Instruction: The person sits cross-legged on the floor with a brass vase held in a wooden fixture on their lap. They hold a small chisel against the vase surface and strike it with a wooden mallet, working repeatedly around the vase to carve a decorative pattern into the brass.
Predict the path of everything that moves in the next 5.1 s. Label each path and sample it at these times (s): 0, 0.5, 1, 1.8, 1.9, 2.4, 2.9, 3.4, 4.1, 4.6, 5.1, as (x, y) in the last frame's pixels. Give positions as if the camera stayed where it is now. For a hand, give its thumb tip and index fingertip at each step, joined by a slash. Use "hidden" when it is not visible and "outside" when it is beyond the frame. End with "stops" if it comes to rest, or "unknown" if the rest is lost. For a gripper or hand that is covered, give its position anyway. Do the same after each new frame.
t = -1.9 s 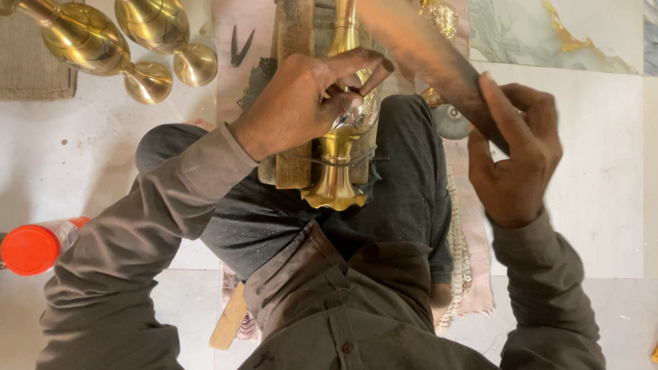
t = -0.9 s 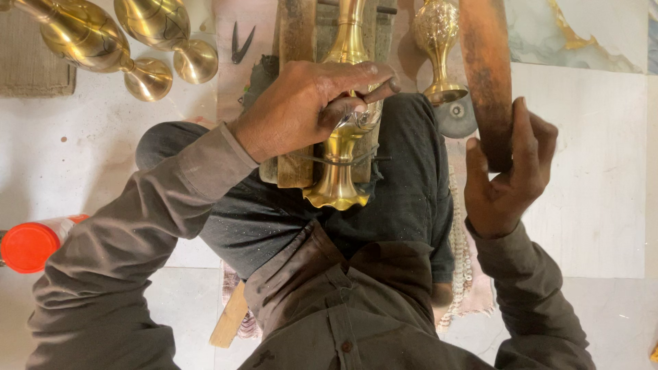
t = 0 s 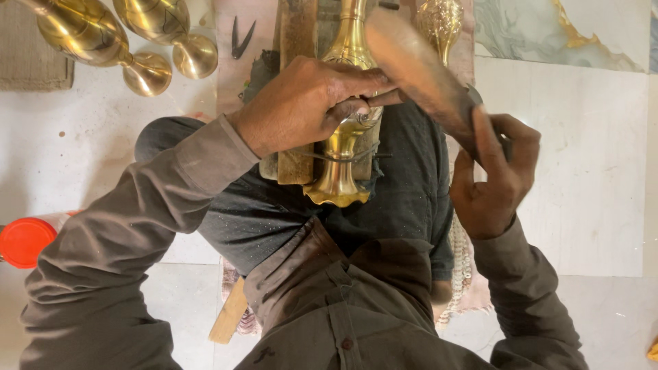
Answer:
flat wooden mallet: (432, 82) (443, 89) (444, 104) (442, 109) (441, 95) (457, 114) (473, 130) (437, 139) (463, 186) (418, 115) (400, 47)
small chisel: (378, 100) (378, 104) (376, 114) (375, 113) (375, 114) (373, 117) (366, 123) (362, 125) (361, 128) (323, 81) (282, 30)
brass vase with leaf pattern and fluted rim: (347, 107) (347, 107) (347, 107) (347, 107) (347, 107) (347, 107) (347, 107) (347, 107) (347, 107) (347, 107) (344, 94)
left hand: (360, 110)/(396, 75) (359, 118)/(394, 88) (356, 122)/(393, 96) (353, 118)/(390, 97) (353, 120)/(393, 98) (343, 116)/(389, 96) (328, 119)/(380, 108) (337, 122)/(372, 115) (325, 124)/(368, 115) (314, 82)/(325, 80) (298, 17)/outside
right hand: (466, 149)/(482, 114) (461, 152)/(483, 119) (460, 154)/(483, 131) (462, 156)/(496, 129) (460, 155)/(485, 124) (468, 155)/(489, 127) (462, 151)/(480, 129) (464, 157)/(487, 138) (451, 168)/(482, 150) (454, 160)/(465, 129) (369, 126)/(386, 105)

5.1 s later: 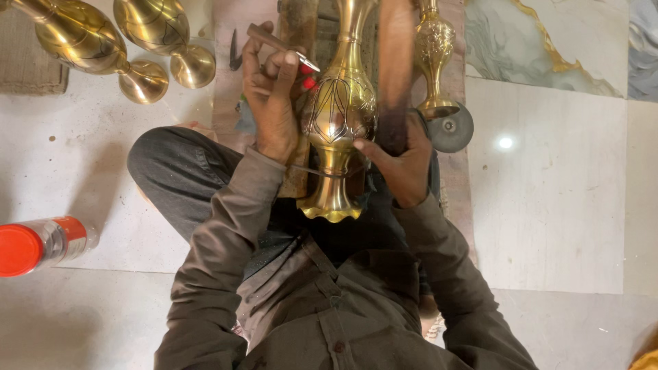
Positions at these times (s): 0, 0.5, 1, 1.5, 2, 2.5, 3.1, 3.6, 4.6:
flat wooden mallet: (395, 67) (404, 75) (421, 79) (412, 91) (438, 32) (410, 36) (449, 28) (412, 35) (384, 70)
small chisel: (282, 47) (311, 55) (338, 93) (347, 87) (348, 81) (345, 73) (345, 71) (344, 83) hidden
left hand: (298, 36)/outside (326, 57)/(293, 9) (343, 113)/(332, 64) (347, 107)/(347, 52) (345, 105)/(346, 51) (338, 99)/(342, 52) (342, 93)/(346, 44) (341, 104)/(340, 62) (336, 121)/(328, 84)
right hand: (364, 141)/(381, 122) (366, 133)/(365, 113) (409, 134)/(405, 117) (452, 132)/(449, 86) (475, 87)/(477, 34) (476, 74)/(462, 15) (483, 63)/(464, 12) (479, 83)/(461, 26) (494, 85)/(443, 57)

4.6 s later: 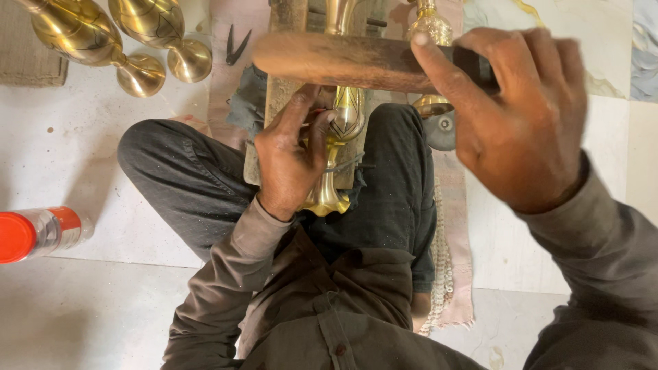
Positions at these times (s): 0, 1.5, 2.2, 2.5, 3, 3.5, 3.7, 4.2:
flat wooden mallet: (370, 62) (363, 82) (360, 89) (355, 99) (338, 112) (339, 128) (341, 140) (354, 142)
left hand: (326, 115)/(317, 77) (322, 120)/(312, 90) (327, 122)/(320, 102) (325, 126)/(319, 110) (323, 131)/(318, 113) (322, 141)/(321, 132) (322, 147)/(321, 135) (330, 149)/(329, 138)
right hand: (480, 78)/(426, 49) (455, 93)/(414, 66) (454, 99)/(410, 76) (441, 109)/(406, 90) (432, 107)/(398, 87) (426, 122)/(400, 105) (424, 124)/(399, 107) (429, 129)/(408, 118)

